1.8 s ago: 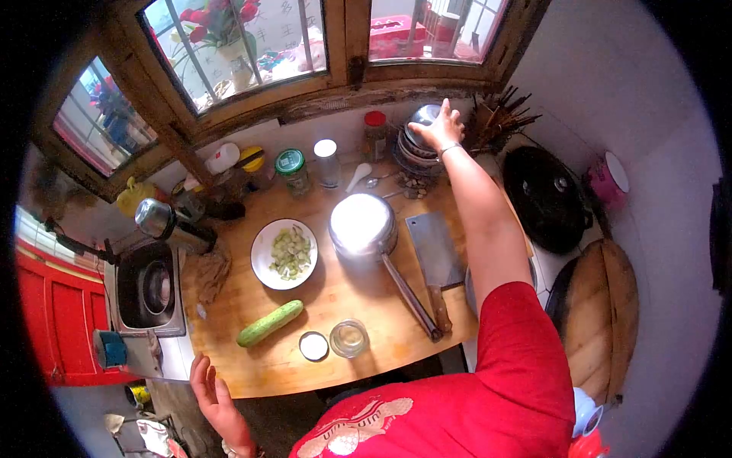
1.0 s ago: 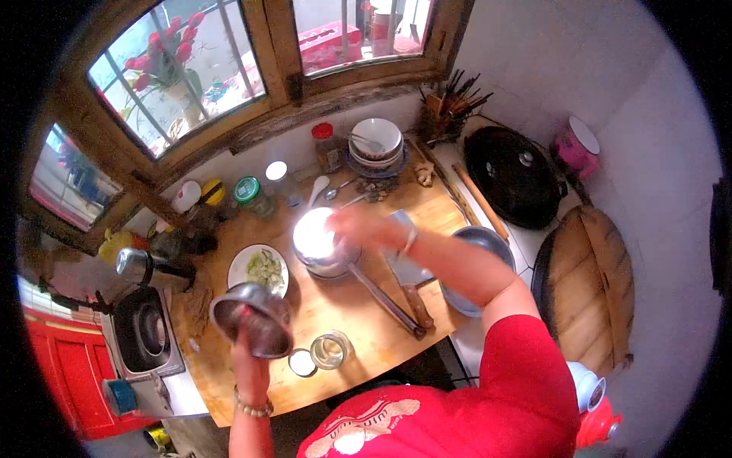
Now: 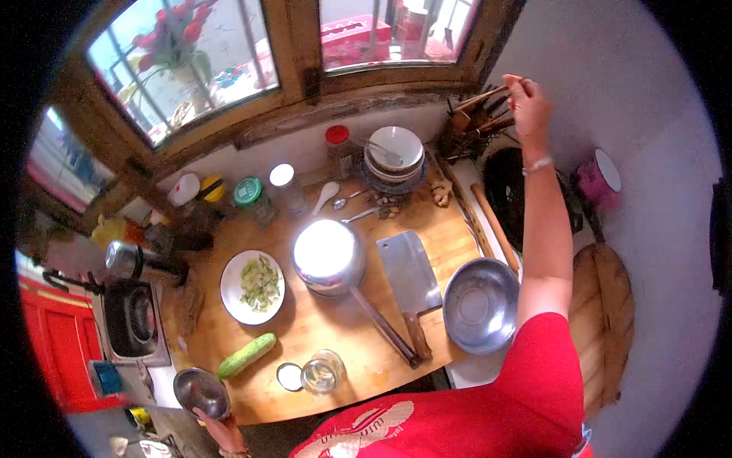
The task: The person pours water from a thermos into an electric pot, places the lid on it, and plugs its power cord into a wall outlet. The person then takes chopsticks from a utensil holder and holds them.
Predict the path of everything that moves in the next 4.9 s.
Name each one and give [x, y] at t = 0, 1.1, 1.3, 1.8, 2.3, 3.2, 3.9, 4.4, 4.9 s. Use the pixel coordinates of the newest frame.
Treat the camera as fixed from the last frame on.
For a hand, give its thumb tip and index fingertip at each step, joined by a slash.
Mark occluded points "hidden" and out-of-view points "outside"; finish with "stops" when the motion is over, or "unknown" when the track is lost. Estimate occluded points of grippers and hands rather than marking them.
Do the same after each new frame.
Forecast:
light wooden chopstick: [480, 98] [193, 438] [193, 445] outside outside outside outside outside outside
darker wooden chopstick: [480, 95] [190, 435] [190, 442] outside outside outside outside outside outside
left hand: [195, 407]/[203, 396] outside/[171, 433] [182, 451]/[187, 444] outside outside outside outside outside outside
right hand: [507, 78]/[506, 85] [196, 434]/[200, 431] [202, 438]/[205, 437] outside outside outside outside outside outside

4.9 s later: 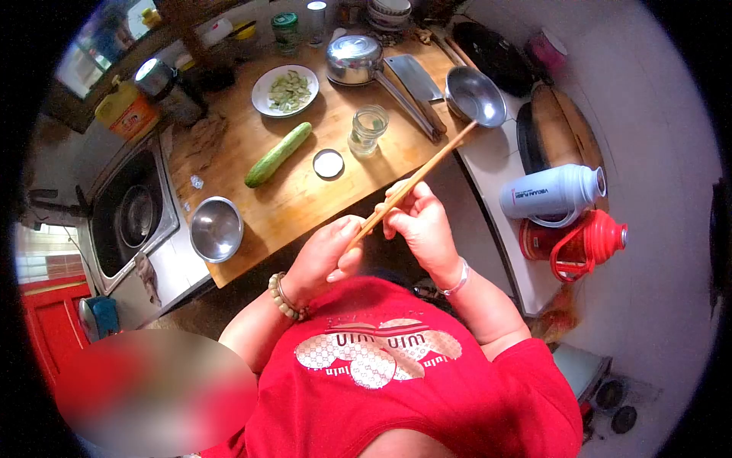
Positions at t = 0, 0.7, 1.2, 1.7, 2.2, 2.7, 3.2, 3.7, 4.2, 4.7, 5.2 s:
light wooden chopstick: [412, 183] [380, 175] [364, 177] [372, 186] [400, 170] [437, 143] [455, 152] [447, 159] [491, 193] [472, 201] [423, 170]
darker wooden chopstick: [412, 185] [396, 168] [390, 170] [405, 196] [429, 172] [458, 140] [463, 155] [466, 160] [503, 195] [492, 202] [446, 192]
left hand: [354, 221]/[370, 232] [332, 216]/[352, 227] [323, 220]/[344, 233] [324, 219]/[347, 241] [354, 208]/[376, 227] [392, 169]/[411, 186] [404, 171]/[417, 189] [397, 181]/[413, 199] [433, 197]/[441, 216] [420, 206]/[426, 226] [368, 190]/[387, 201]
right hand: [385, 206]/[387, 194] [371, 200]/[365, 186] [363, 201]/[362, 192] [379, 210]/[376, 207] [408, 177]/[400, 174] [459, 163]/[471, 148] [468, 151]/[472, 153] [505, 187]/[498, 190] [500, 261]/[501, 263] [480, 201]/[483, 198] [456, 184]/[439, 187]

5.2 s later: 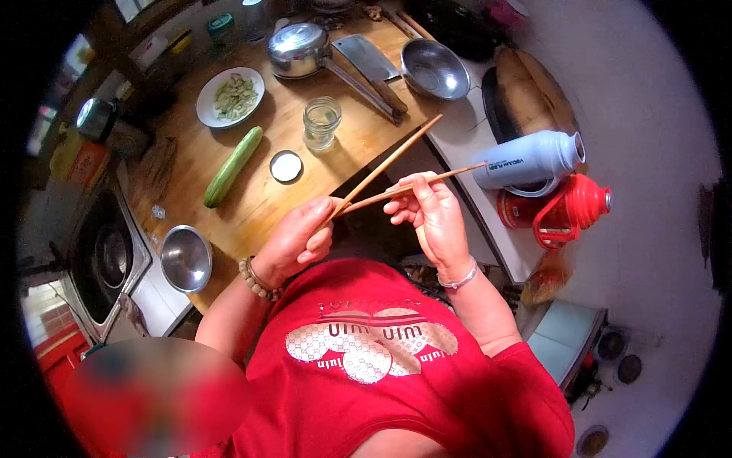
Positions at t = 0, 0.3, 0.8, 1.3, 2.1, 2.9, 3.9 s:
light wooden chopstick: [383, 166] [378, 179] [355, 189] [362, 191] [347, 187] [352, 189] [377, 212]
darker wooden chopstick: [412, 188] [382, 184] [353, 181] [360, 182] [342, 177] [348, 176] [377, 196]
left hand: [325, 199]/[348, 206] [304, 213]/[311, 207] [291, 213]/[293, 209] [300, 210]/[299, 208] [296, 184]/[311, 178] [293, 186]/[308, 179] [298, 192]/[316, 189]
right hand: [422, 178]/[404, 183] [389, 179]/[370, 176] [356, 183]/[344, 176] [367, 183]/[355, 177] [361, 173]/[355, 166] [366, 175]/[356, 167] [370, 215]/[366, 188]

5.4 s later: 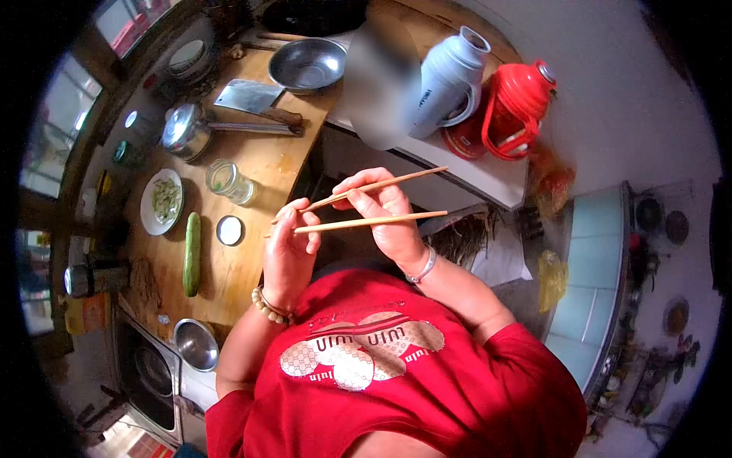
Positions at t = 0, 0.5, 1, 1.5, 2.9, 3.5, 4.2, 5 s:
light wooden chopstick: [357, 223] [374, 224] [360, 220] [247, 249] [181, 210] [179, 205] [175, 206] [204, 83]
darker wooden chopstick: [364, 190] [465, 232] hidden hidden hidden hidden hidden hidden
brown wooden chopstick: hidden hidden hidden hidden [230, 8] [227, 1] outside [177, 32]
left hand: [289, 210]/[305, 201] [307, 201]/[322, 193] [282, 206]/[300, 211] [181, 277]/[191, 275] [148, 239]/[152, 229] [145, 233]/[149, 225] [142, 236]/[145, 226] [141, 113]/[140, 124]
right hand: [353, 192]/[351, 186] [472, 224]/[459, 226] [504, 255]/[496, 262] [338, 125]/[339, 128] outside outside outside outside

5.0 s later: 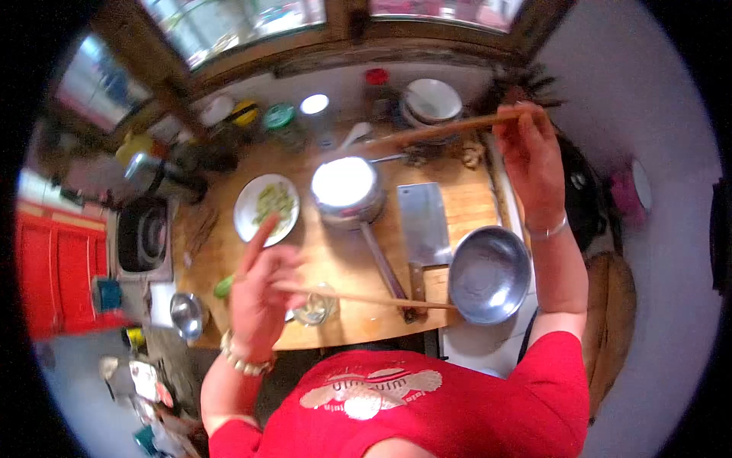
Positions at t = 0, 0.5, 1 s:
light wooden chopstick: [364, 298] [294, 271] [336, 263]
brown wooden chopstick: [432, 131] [301, 231] [356, 227]
left hand: [267, 252]/[273, 220] [228, 256]/[243, 240] [256, 252]/[272, 247]
right hand: [530, 118]/[517, 109] [429, 193]/[422, 182] [439, 201]/[432, 192]

